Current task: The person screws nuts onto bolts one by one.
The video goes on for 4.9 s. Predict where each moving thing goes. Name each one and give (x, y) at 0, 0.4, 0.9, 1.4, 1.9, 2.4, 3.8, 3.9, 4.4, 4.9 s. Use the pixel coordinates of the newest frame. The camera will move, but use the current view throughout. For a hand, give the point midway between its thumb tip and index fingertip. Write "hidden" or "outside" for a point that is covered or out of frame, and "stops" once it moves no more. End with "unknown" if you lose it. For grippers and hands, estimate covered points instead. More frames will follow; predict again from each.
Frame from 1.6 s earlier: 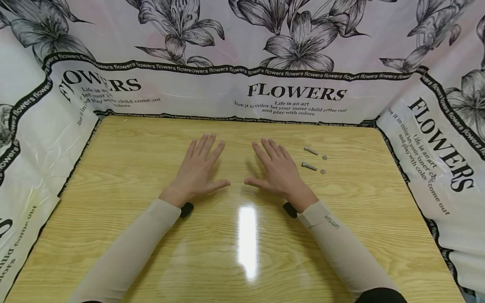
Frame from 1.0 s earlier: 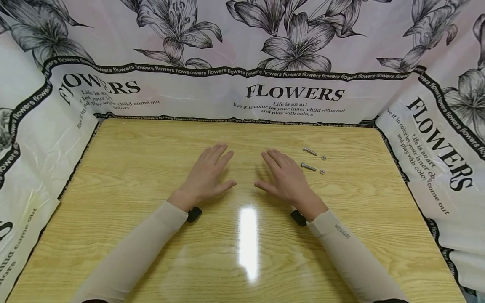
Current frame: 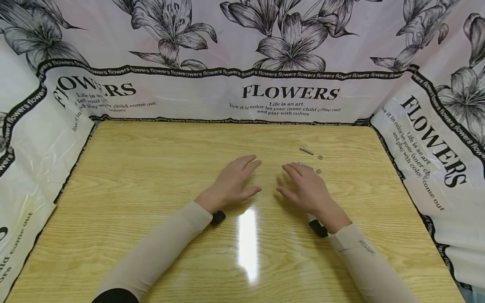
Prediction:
left hand: (264, 175) (274, 176) (284, 175) (293, 172) (299, 173) (303, 170) (306, 164) stops
right hand: (284, 177) (295, 177) (308, 175) (318, 173) (324, 171) (327, 170) (320, 170) stops

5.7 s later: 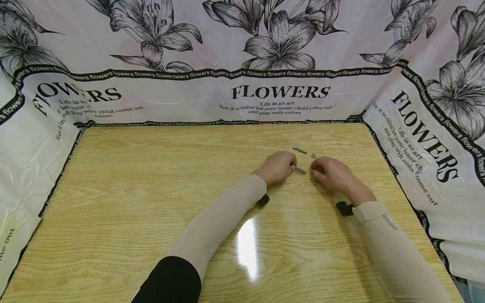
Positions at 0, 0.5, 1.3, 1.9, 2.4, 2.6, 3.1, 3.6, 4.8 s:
silver bolt: (299, 169) (297, 173) (284, 174) (269, 174) (255, 174) (249, 173) (245, 171) (241, 169) (238, 167)
silver hex nut: (311, 170) (311, 170) (305, 171) (296, 171) (281, 170) (274, 169) (266, 167) (259, 165) (249, 166)
left hand: (297, 167) (296, 171) (283, 172) (268, 173) (253, 172) (248, 173) (244, 171) (241, 169) (237, 168)
right hand: (314, 170) (313, 170) (308, 170) (298, 170) (283, 169) (276, 168) (269, 167) (262, 165) (252, 166)

